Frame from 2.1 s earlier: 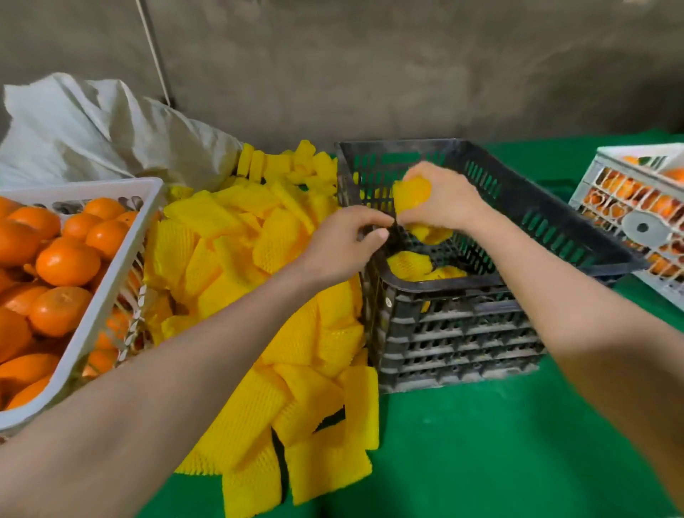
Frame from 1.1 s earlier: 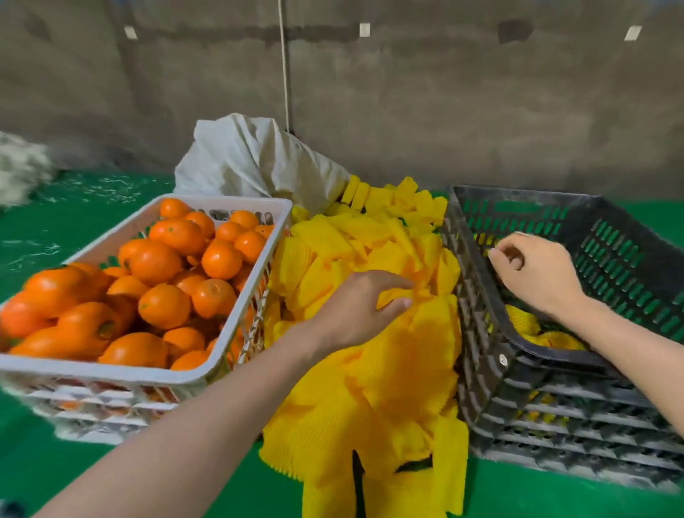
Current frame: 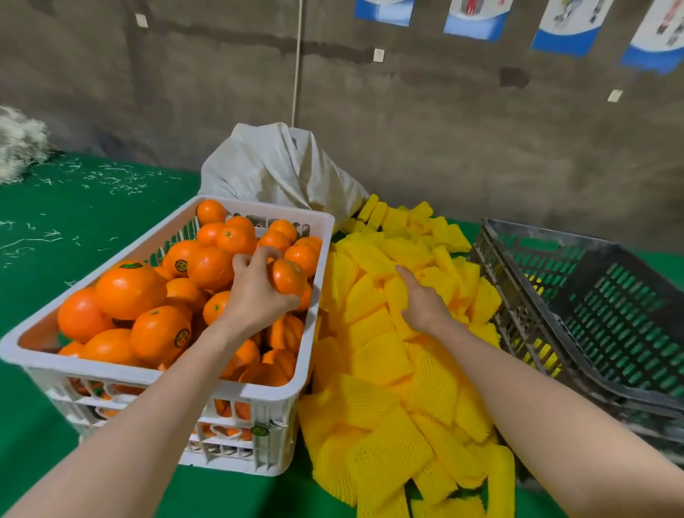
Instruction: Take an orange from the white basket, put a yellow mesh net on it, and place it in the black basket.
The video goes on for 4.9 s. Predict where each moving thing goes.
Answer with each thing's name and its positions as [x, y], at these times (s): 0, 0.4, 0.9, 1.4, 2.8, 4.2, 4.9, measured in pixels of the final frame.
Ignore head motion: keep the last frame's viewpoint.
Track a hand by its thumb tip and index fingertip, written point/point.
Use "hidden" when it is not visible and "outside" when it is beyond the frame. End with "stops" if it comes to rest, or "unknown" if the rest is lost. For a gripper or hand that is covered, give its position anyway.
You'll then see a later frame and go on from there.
orange: [284, 277] [340, 264] [388, 286] [406, 295] [406, 310] [413, 339] [420, 354]
yellow mesh net: [400, 302] [390, 283] [409, 337] [440, 345] [427, 322] [422, 342] [429, 357]
left hand: [298, 298]/[283, 254] [351, 282]/[347, 229] [406, 285]/[380, 255] [415, 297]/[410, 268] [424, 297]/[405, 291] [403, 290]/[394, 333] [406, 315]/[408, 356]
right hand: [401, 308]/[400, 264] [387, 304]/[383, 251] [419, 316]/[426, 314] [434, 325]/[429, 312] [442, 290]/[436, 280] [436, 316]/[406, 318] [449, 330]/[421, 330]

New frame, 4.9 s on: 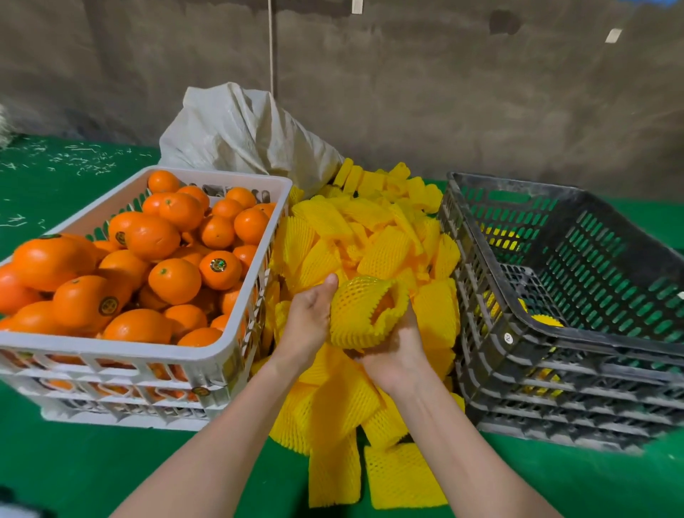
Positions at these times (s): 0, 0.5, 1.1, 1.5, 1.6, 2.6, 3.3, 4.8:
orange: [361, 311] [363, 319] [359, 325] [355, 341] [356, 333] [379, 308] [536, 237] hidden
yellow mesh net: [366, 312] [365, 319] [357, 330] [353, 347] [354, 339] [378, 310] [528, 239] hidden
left hand: [336, 271]/[347, 313] [343, 276]/[358, 304] [361, 287]/[379, 304] [370, 306]/[387, 325] [375, 288]/[382, 311] [391, 265]/[394, 282] [467, 232]/[474, 225] [422, 302]/[424, 294]
right hand: [387, 285]/[359, 287] [379, 285]/[354, 296] [373, 302]/[386, 303] [371, 299]/[392, 325] [375, 300]/[391, 320] [400, 264]/[405, 246] [501, 239]/[523, 203] [413, 246]/[411, 253]

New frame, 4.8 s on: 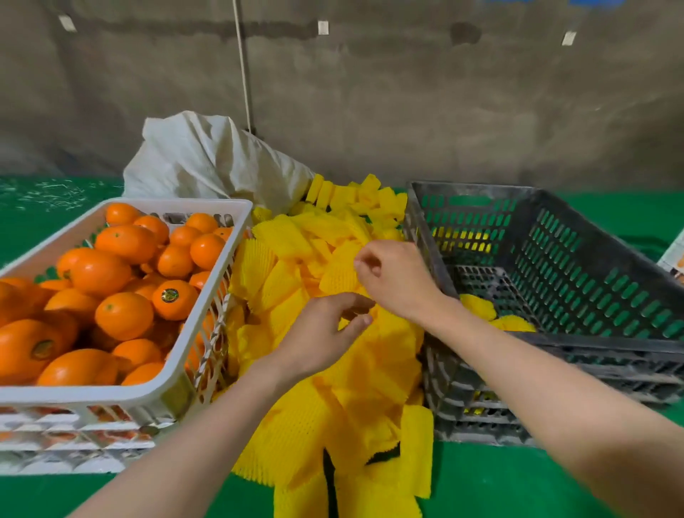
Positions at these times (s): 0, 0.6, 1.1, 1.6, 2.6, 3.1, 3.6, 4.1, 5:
orange: [124, 316] [124, 316] [136, 313] [165, 266] [258, 285] [252, 286] [255, 305] [253, 302] [260, 306]
yellow mesh net: hidden hidden [126, 327] [35, 319] outside outside [31, 309] [88, 312] [111, 312]
left hand: [369, 316]/[373, 307] [175, 292]/[171, 270] [148, 329]/[138, 281] [189, 284]/[166, 244] [260, 267]/[277, 257] [246, 266]/[275, 272] [250, 265]/[287, 272] [243, 254]/[249, 281] [250, 258]/[272, 292]
right hand: [356, 260]/[356, 267] [304, 318]/[315, 303] [286, 303]/[286, 297] [285, 282]/[261, 270] [287, 267]/[288, 271] [275, 280]/[280, 283] [291, 253]/[289, 266] [293, 255]/[269, 276] [301, 267]/[279, 274]

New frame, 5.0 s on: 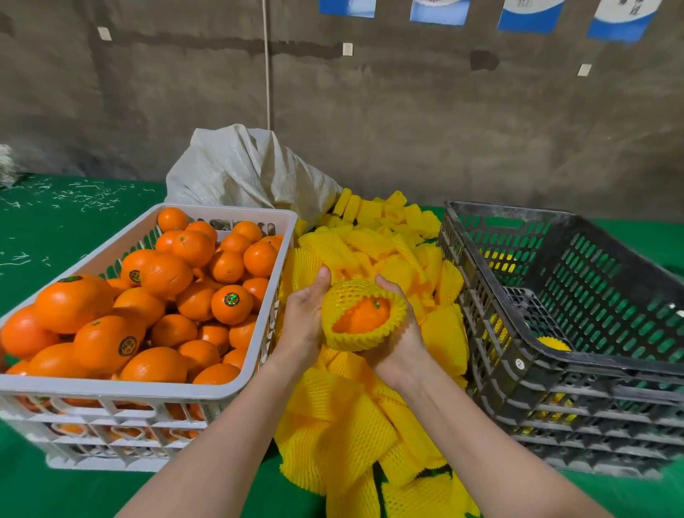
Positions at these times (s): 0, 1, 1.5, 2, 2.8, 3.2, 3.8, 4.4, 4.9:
orange: [362, 315] [363, 348] [384, 344] [536, 303] [583, 318] [571, 320] hidden hidden hidden
yellow mesh net: [362, 314] [360, 344] [370, 338] [474, 292] [555, 319] [531, 310] stops
yellow mesh net: hidden hidden hidden hidden hidden hidden hidden [375, 277] [339, 302]
left hand: [325, 268]/[347, 302] [362, 296]/[385, 314] [377, 302]/[375, 307] [439, 245]/[447, 265] [533, 314]/[532, 304] [536, 299]/[539, 299] [383, 275]/[389, 276] [228, 286]/[233, 267] [249, 305]/[225, 302]
right hand: [373, 279]/[349, 285] [372, 292]/[383, 310] [383, 312]/[384, 291] [441, 320]/[448, 260] [548, 333]/[524, 299] [510, 311]/[499, 276] [403, 273]/[405, 271] [380, 267]/[376, 255] [338, 278]/[344, 282]

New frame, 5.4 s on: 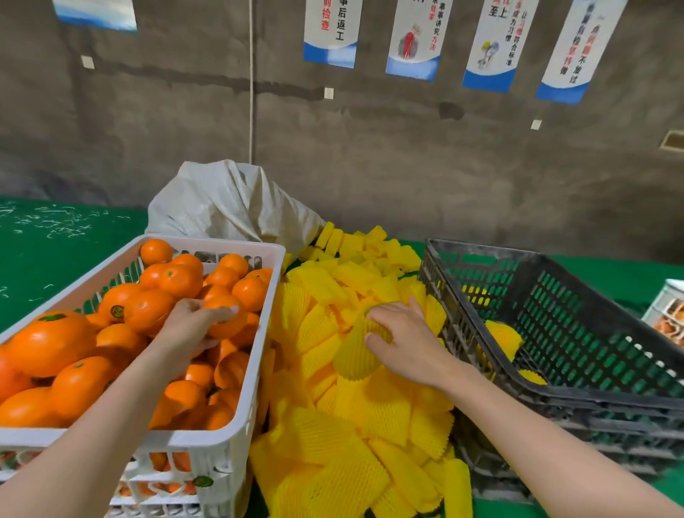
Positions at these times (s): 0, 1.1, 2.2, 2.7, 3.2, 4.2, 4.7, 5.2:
orange: [224, 316] [355, 321] [345, 326] [371, 346] [367, 353] [372, 342] [373, 344] [363, 348]
yellow mesh net: [362, 344] [379, 388] [363, 362] [380, 349] [372, 361] [377, 350] [377, 354] [361, 355]
left hand: [235, 307]/[227, 308] [350, 309]/[349, 296] [345, 318]/[340, 306] [345, 313]/[376, 325] [354, 309]/[360, 322] [343, 308]/[363, 321] [355, 307]/[370, 323] [361, 313]/[368, 323]
right hand: [363, 328]/[360, 330] [367, 333]/[348, 324] [389, 318]/[381, 340] [381, 301]/[380, 318] [386, 305]/[356, 325] [385, 312]/[368, 323] [383, 310]/[368, 325] [389, 305]/[402, 344]

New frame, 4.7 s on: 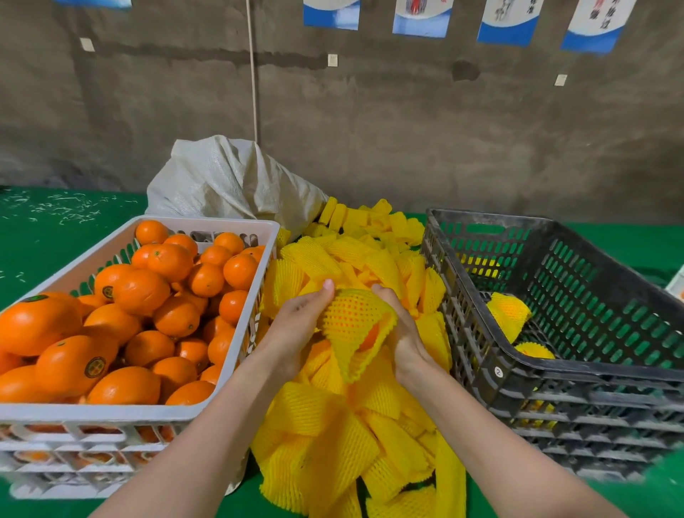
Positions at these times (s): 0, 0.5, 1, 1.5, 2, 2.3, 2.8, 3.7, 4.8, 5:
orange: [354, 319] [341, 323] [343, 330] [352, 326] [365, 330] [465, 287] [521, 316] [519, 318] hidden hidden
yellow mesh net: [357, 329] [339, 330] [344, 333] [352, 326] [363, 332] [461, 288] [515, 315] [519, 318] hidden hidden
orange: [141, 292] [141, 292] [141, 292] [141, 292] [141, 292] [141, 292] [141, 292] [141, 292] [145, 285] [159, 289]
left hand: [334, 282]/[353, 298] [340, 287]/[353, 298] [344, 284]/[365, 301] [346, 279]/[351, 280] [357, 289]/[353, 279] [408, 295]/[422, 287] [492, 304]/[491, 303] [454, 323]/[451, 305] [151, 296]/[148, 262] [167, 296]/[156, 265]
right hand: [367, 284]/[353, 300] [370, 279]/[384, 318] [369, 278]/[383, 309] [367, 288]/[355, 287] [347, 323]/[356, 289] [435, 279]/[448, 256] [491, 325]/[491, 286] [459, 241]/[453, 237] [352, 314]/[342, 295] [349, 306]/[336, 294]

